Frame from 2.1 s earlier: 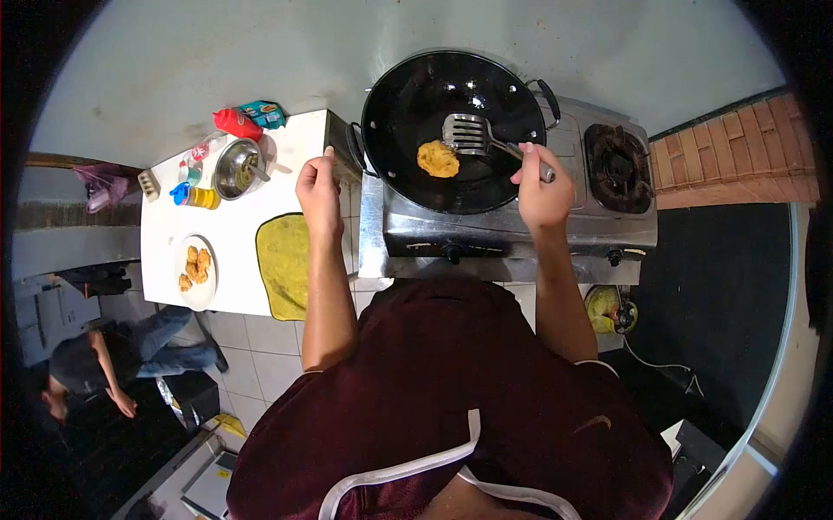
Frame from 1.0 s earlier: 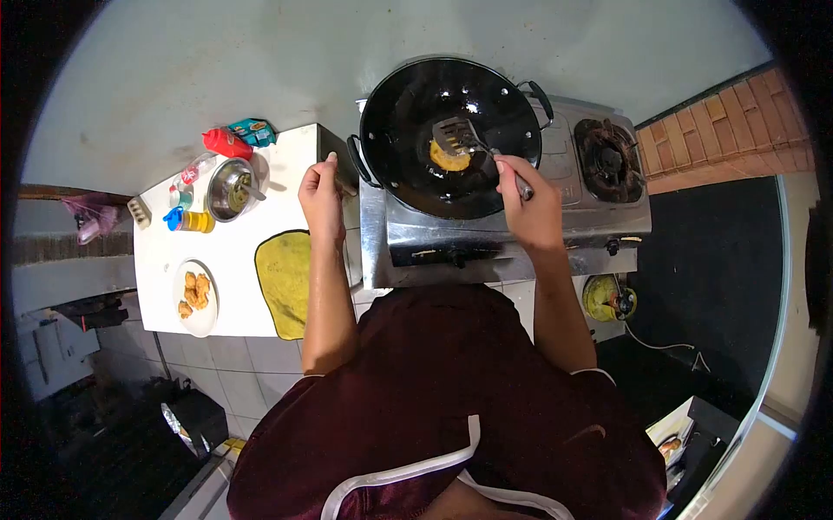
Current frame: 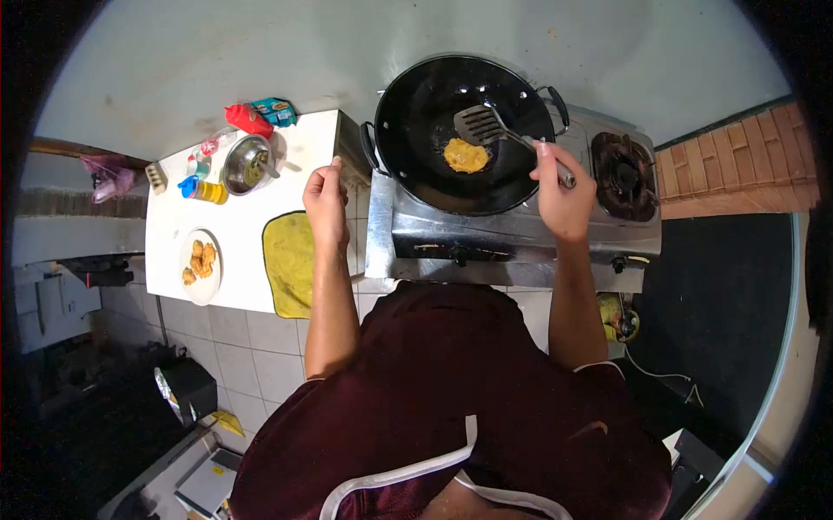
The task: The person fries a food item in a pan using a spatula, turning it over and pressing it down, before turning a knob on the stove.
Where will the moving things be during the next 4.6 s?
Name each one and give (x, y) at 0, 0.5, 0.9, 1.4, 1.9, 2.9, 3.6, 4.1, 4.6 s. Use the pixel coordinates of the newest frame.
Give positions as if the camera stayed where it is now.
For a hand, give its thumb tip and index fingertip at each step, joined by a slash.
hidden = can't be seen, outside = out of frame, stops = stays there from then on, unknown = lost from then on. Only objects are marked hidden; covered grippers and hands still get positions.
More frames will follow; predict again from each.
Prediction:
slotted metal spatula: (504, 133) (493, 141) (494, 144) (497, 145) (513, 139) (512, 134) (508, 140) (515, 148) (512, 164)
golden fritter: (465, 155) (464, 148) (448, 138) (455, 145) (458, 146) (459, 154) (453, 158) (447, 161) (458, 150)
left hand: (336, 158)/(337, 174) (334, 167)/(335, 185) (340, 161)/(342, 177) (336, 149)/(339, 166) (341, 137)/(342, 155) (332, 157)/(334, 173) (335, 161)/(335, 181) (338, 153)/(339, 170) (322, 150)/(325, 168)
right hand: (541, 146)/(539, 142) (515, 150)/(518, 144) (512, 155)/(516, 153) (514, 156)/(518, 151) (531, 156)/(534, 150) (535, 144)/(540, 139) (539, 136)/(542, 138) (568, 154)/(563, 158) (561, 173)/(556, 175)

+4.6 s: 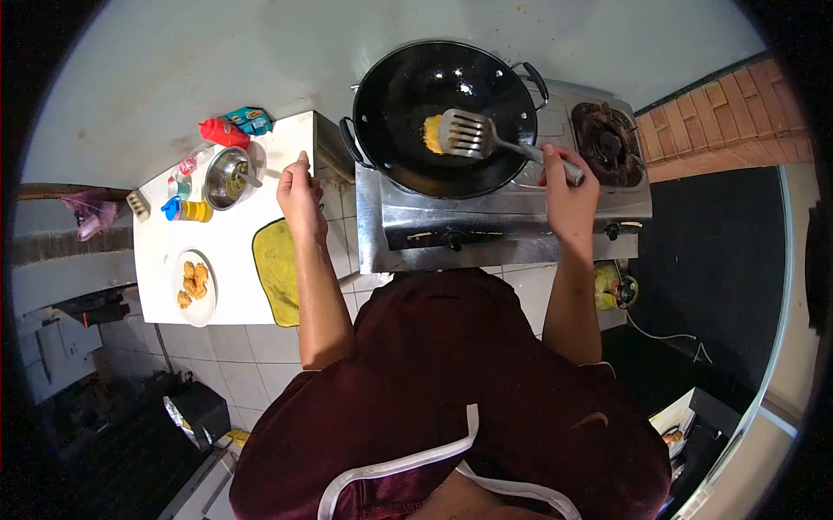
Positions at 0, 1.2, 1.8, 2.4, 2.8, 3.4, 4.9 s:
slotted metal spatula: (497, 142) (486, 131) (490, 125) (497, 115) (497, 116) (508, 112) (505, 132)
golden fritter: (441, 134) (420, 127) (449, 129) (454, 128) (462, 132) (455, 131) (460, 138)
left hand: (302, 151)/(307, 169) (324, 143)/(326, 156) (321, 145)/(325, 162) (342, 132)/(341, 144) (342, 131)/(339, 142) (342, 132)/(341, 143) (325, 135)/(332, 148)
right hand: (548, 146)/(543, 149) (518, 136)/(517, 146) (530, 124)/(523, 127) (513, 133)/(511, 126) (518, 128)/(515, 121) (520, 112)/(520, 109) (524, 134)/(522, 130)

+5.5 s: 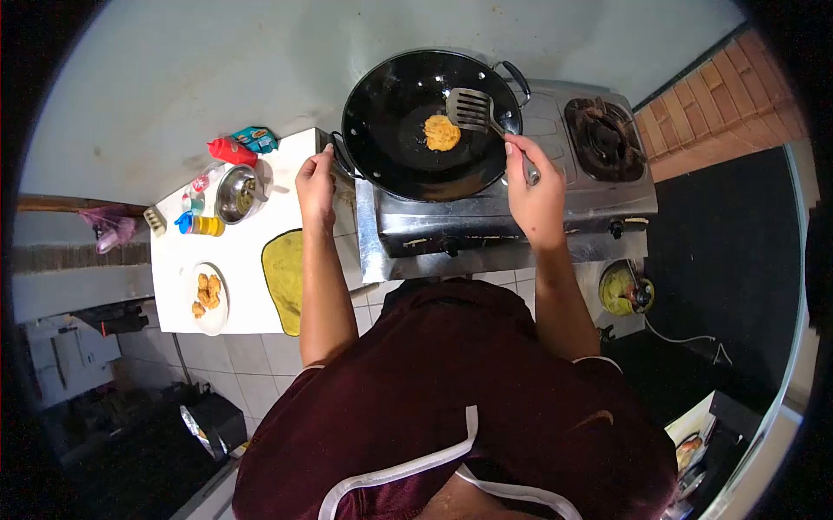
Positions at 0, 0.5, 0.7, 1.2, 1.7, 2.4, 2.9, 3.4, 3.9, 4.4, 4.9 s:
slotted metal spatula: (492, 122) (471, 129) (468, 131) (453, 138) (454, 143) (442, 128) (443, 124) (459, 121) (459, 122) (466, 119) (467, 114)
golden fritter: (441, 133) (426, 127) (420, 127) (414, 123) (402, 129) (404, 130) (414, 128) (428, 127) stops
right hand: (512, 146)/(513, 136) (488, 154)/(490, 143) (484, 161)/(486, 150) (465, 167)/(469, 156) (465, 176)/(471, 166) (453, 158)/(458, 146) (456, 152)/(460, 143) (471, 142)/(473, 135) (470, 143)/(473, 136) (482, 136)/(483, 133) (479, 133)/(481, 125)

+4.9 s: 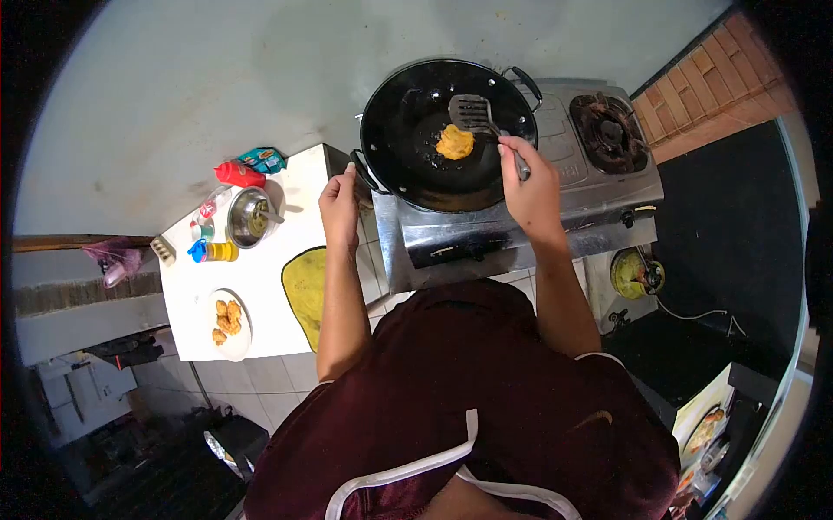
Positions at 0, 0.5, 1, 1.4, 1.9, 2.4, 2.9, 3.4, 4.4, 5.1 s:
slotted metal spatula: (492, 126) (476, 136) (482, 141) (480, 137) (465, 139) (489, 132) (503, 115) (490, 134) (484, 150) (486, 139)
golden fritter: (454, 142) (444, 157) (446, 152) (444, 148) (441, 151) (457, 144) (449, 141) (441, 143) (443, 147) (455, 157)
left hand: (350, 162)/(355, 185) (348, 164)/(355, 183) (349, 163)/(357, 182) (342, 167)/(351, 186) (340, 167)/(347, 188) (339, 167)/(347, 184) (341, 165)/(349, 182) (337, 162)/(346, 181) (327, 167)/(340, 183) (327, 174)/(338, 189)
right hand: (506, 145)/(506, 136) (496, 153)/(495, 144) (499, 156)/(498, 149) (491, 154)/(491, 147) (485, 155)/(484, 145) (502, 152)/(502, 142) (515, 128)/(516, 120) (521, 130)/(518, 134) (514, 160)/(509, 157) (505, 147)/(502, 144)

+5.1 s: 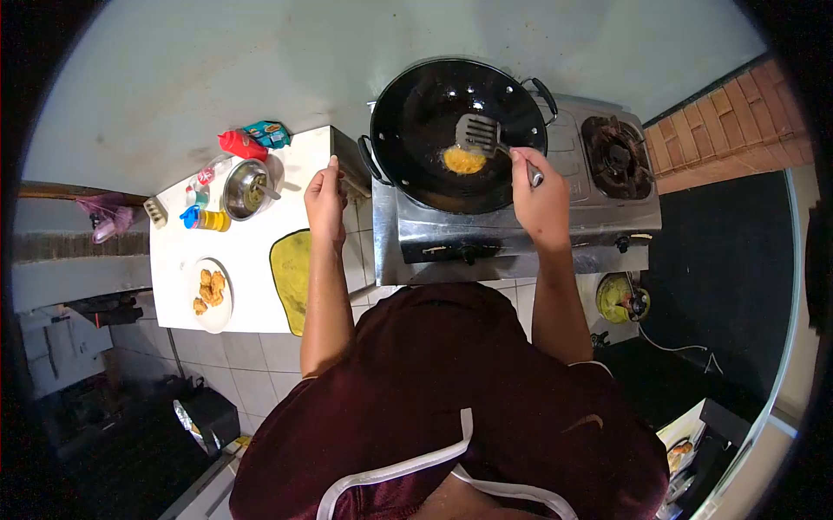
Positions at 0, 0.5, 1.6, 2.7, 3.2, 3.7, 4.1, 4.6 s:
golden fritter: (463, 157) (464, 147) (446, 147) (471, 155) (477, 157) (463, 153) (458, 160) (468, 165)
left hand: (332, 156)/(341, 173) (339, 152)/(347, 169) (348, 153)/(353, 168) (348, 148)/(355, 165) (360, 144)/(363, 159) stops

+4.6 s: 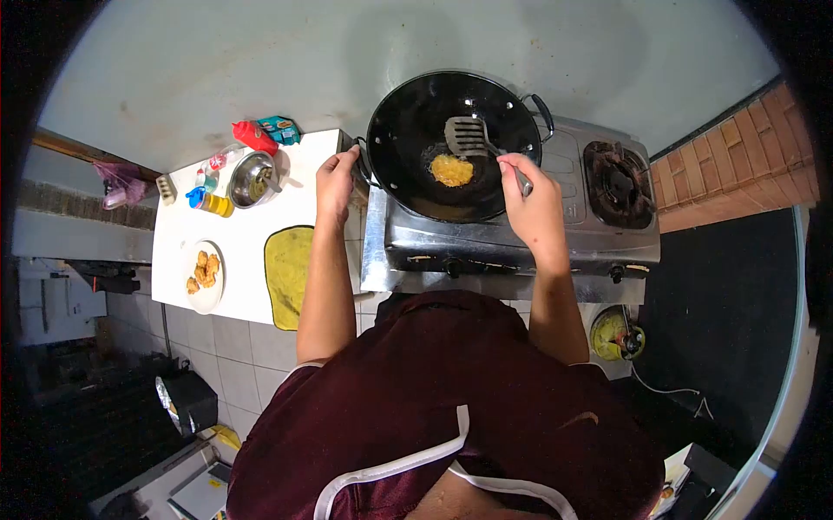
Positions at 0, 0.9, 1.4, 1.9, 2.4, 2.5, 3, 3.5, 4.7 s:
golden fritter: (450, 170) (451, 156) (454, 161) (445, 162) (453, 154) (454, 156) (456, 147) (461, 143) (438, 162)
left hand: (356, 144)/(359, 157) (356, 143)/(360, 155) (355, 145)/(357, 159) (356, 146)/(359, 159) (356, 147)/(358, 161) (356, 148)/(358, 163) (357, 149)/(363, 160) (354, 142)/(362, 158) (333, 151)/(346, 160)
right hand: (507, 164)/(506, 156) (499, 164)/(498, 158) (500, 166)/(499, 160) (500, 169)/(499, 163) (502, 165)/(501, 161) (504, 167)/(503, 163) (502, 166)/(501, 161) (504, 161)/(503, 155) (520, 145)/(516, 149)

